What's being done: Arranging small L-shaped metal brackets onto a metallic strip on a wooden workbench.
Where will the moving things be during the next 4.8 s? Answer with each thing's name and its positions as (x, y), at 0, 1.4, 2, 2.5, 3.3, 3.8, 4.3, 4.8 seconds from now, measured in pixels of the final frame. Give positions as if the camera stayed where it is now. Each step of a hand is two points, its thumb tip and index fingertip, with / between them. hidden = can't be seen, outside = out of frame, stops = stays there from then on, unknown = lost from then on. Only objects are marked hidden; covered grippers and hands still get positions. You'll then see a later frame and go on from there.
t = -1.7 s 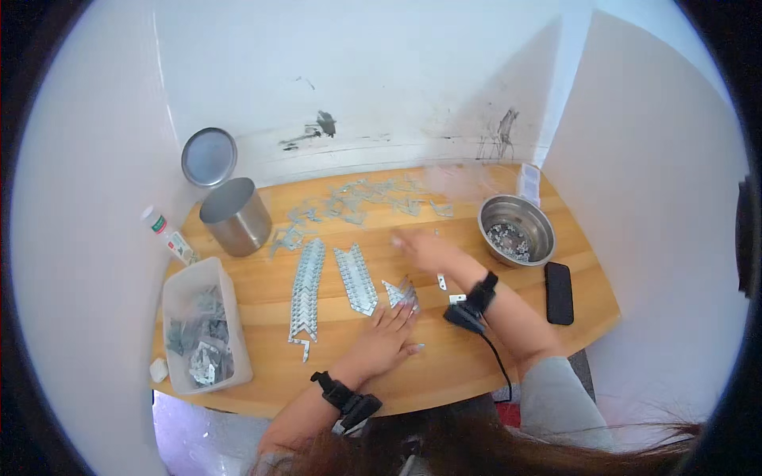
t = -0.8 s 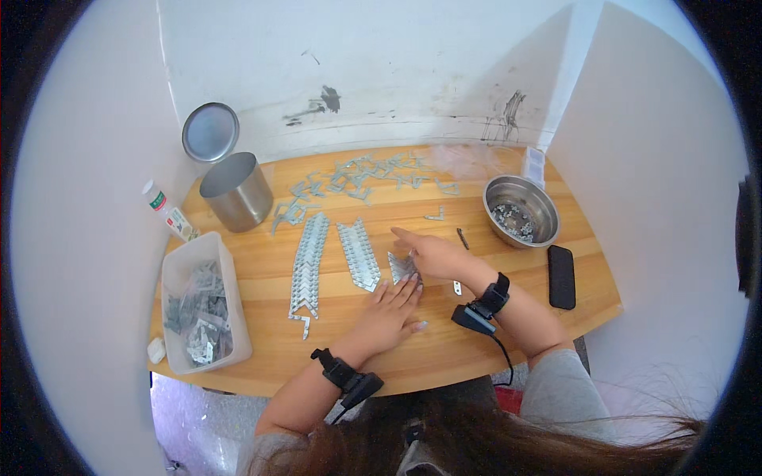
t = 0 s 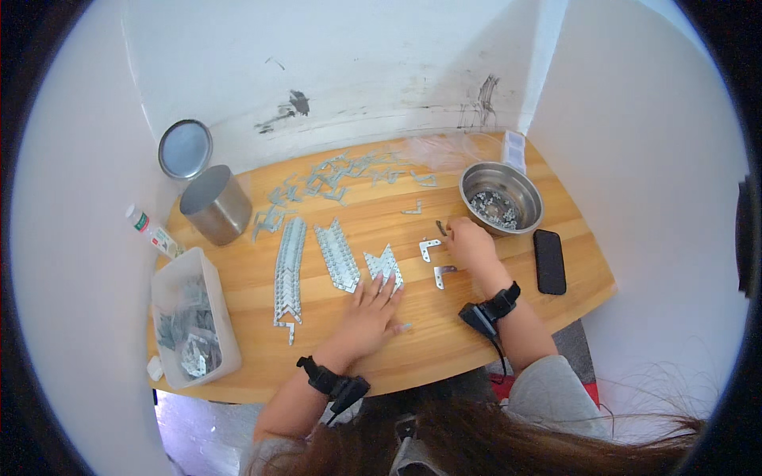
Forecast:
dark screwdriver bit: (442, 228) (387, 286) (391, 286) (392, 285) (392, 286) (392, 285) (392, 284) (388, 278)
left hand: (401, 326)/(397, 286) (373, 292)/(372, 287) (377, 292)/(373, 287) (377, 292)/(375, 289) (379, 291)/(375, 288) (378, 291)/(376, 290) (378, 290)/(376, 287) (370, 285)/(376, 289)
right hand: (448, 238)/(452, 232) (495, 212)/(503, 208) (480, 208)/(477, 206) (489, 209)/(485, 206) (429, 215)/(427, 213) (429, 221)/(426, 218) (427, 218)/(425, 213) (390, 283)/(381, 276)

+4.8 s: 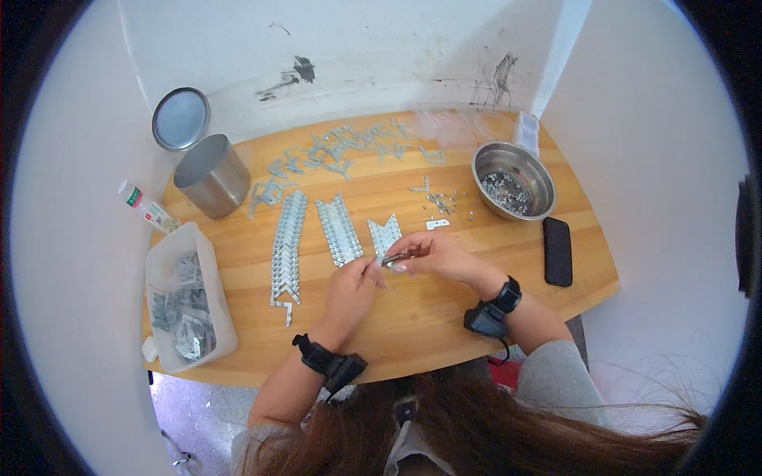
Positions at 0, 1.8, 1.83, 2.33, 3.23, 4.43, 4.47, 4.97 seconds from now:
dark screwdriver bit: (394, 258) (396, 243) (397, 243) (395, 253) (390, 254) (389, 257) (389, 257) (388, 263)
left hand: (375, 265)/(381, 269) (389, 270)/(384, 250) (389, 271)/(384, 252) (388, 270)/(386, 264) (384, 273)/(383, 262) (381, 269)/(380, 250) stops
right hand: (396, 265)/(387, 256) (401, 228)/(396, 230) (400, 230)/(396, 231) (398, 240)/(393, 241) (394, 243)/(390, 245) (395, 252)/(392, 247) (395, 253)/(392, 248) (397, 263)/(390, 258)

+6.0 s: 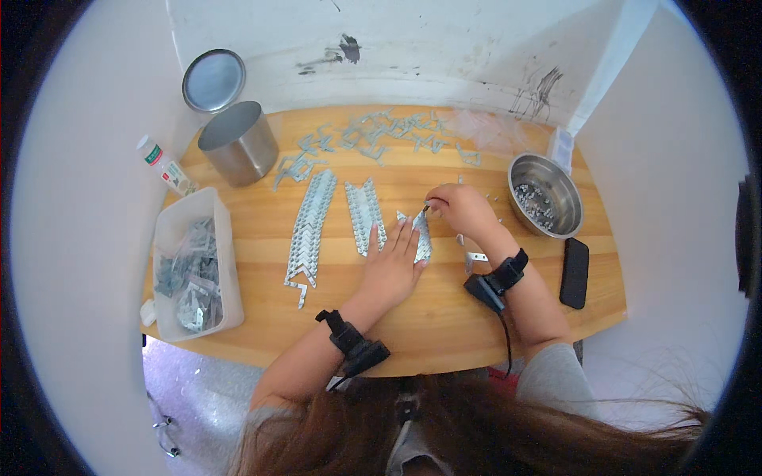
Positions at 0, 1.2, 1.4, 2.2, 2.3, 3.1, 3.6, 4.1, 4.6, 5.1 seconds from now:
dark screwdriver bit: (426, 207) (440, 189) (467, 199) (430, 230) (424, 234) (422, 235) (414, 235) stops
left hand: (422, 261)/(413, 229) (423, 262)/(415, 230) (420, 259)/(414, 227) (418, 252)/(414, 232) (414, 251)/(415, 242) (411, 251)/(415, 239) (401, 240)/(410, 239) stops
right hand: (430, 204)/(431, 202) (443, 183)/(453, 189) (471, 188)/(477, 192) (442, 216)/(435, 220) (437, 219)/(431, 223) (430, 227)/(427, 227) (431, 234)/(425, 228) (431, 241)/(425, 234) (446, 245)/(426, 239) (438, 248)/(423, 237)

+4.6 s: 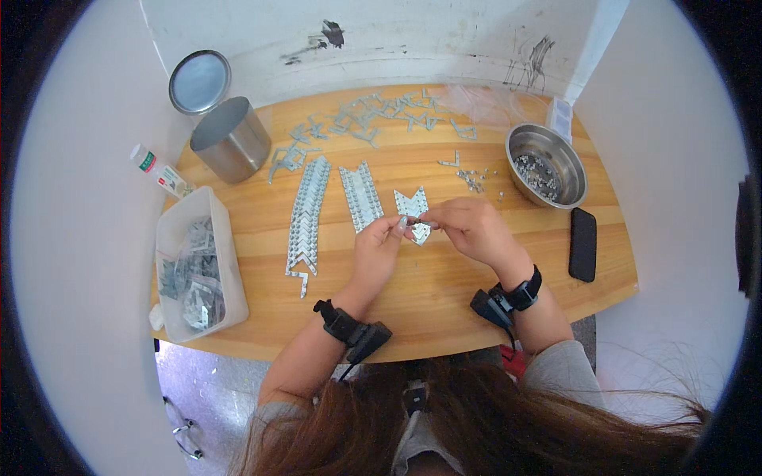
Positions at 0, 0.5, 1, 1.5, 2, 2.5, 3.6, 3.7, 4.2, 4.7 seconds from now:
dark screwdriver bit: (414, 220) (416, 220) (424, 190) (422, 192) (420, 190) (423, 182) (482, 178) (481, 178) (440, 189) (420, 211)
left hand: (404, 224)/(411, 221) (403, 223)/(408, 220) (420, 238)/(411, 203) (422, 239)/(413, 206) (424, 239)/(413, 207) (422, 239)/(414, 206) (423, 239)/(412, 206) (422, 238)/(411, 205) (414, 227)/(406, 200) (414, 224)/(416, 212)
right hand: (446, 223)/(424, 218) (438, 226)/(422, 216) (434, 185)/(431, 182) (435, 190)/(427, 187) (429, 187)/(424, 185) (419, 185)/(428, 183) (487, 176)/(486, 174) (486, 176)/(484, 176) (453, 185)/(451, 183) (434, 207)/(428, 203)

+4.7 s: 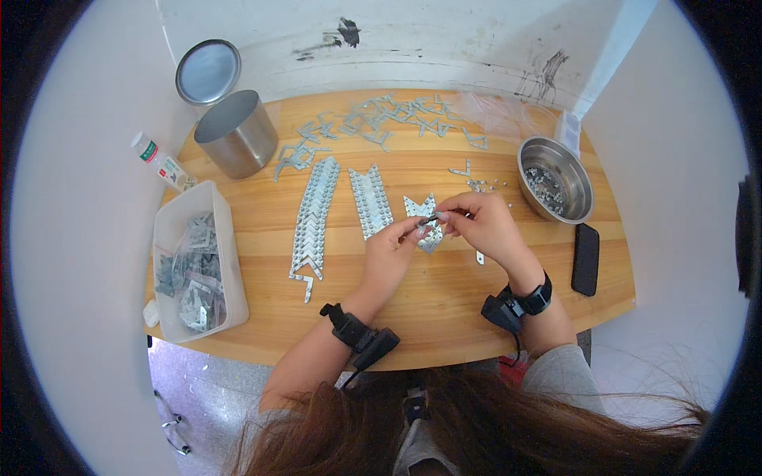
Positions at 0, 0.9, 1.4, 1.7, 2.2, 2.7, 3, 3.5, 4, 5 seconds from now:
dark screwdriver bit: (429, 219) (417, 228) (418, 199) (417, 203) (416, 198) (417, 198) (417, 197) (413, 204) (417, 217) (418, 195)
left hand: (421, 232)/(423, 220) (413, 241)/(403, 201) (430, 258)/(417, 225) (434, 259)/(422, 225) (434, 255)/(425, 219) (436, 254)/(425, 220) (436, 254)/(425, 220) (410, 227)/(401, 216) (412, 231)/(409, 221) (438, 255)/(432, 219)
right hand: (443, 216)/(437, 212) (435, 227)/(428, 221) (428, 196)/(425, 192) (431, 203)/(422, 198) (431, 200)/(420, 197) (427, 197)/(424, 195) (427, 196)/(425, 193) (428, 200)/(422, 195) (429, 209)/(424, 208) (430, 199)/(424, 193)

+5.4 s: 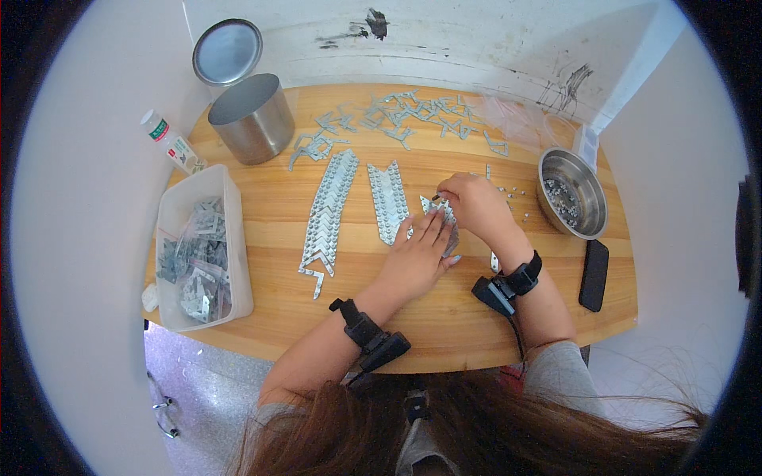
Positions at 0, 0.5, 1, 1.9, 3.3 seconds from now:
dark screwdriver bit: (437, 196) (438, 193) (431, 210) (432, 213) (426, 194)
left hand: (451, 259)/(446, 222) (441, 244)/(436, 212) (423, 223)/(420, 217) (426, 225)/(421, 221) (454, 256)/(444, 219)

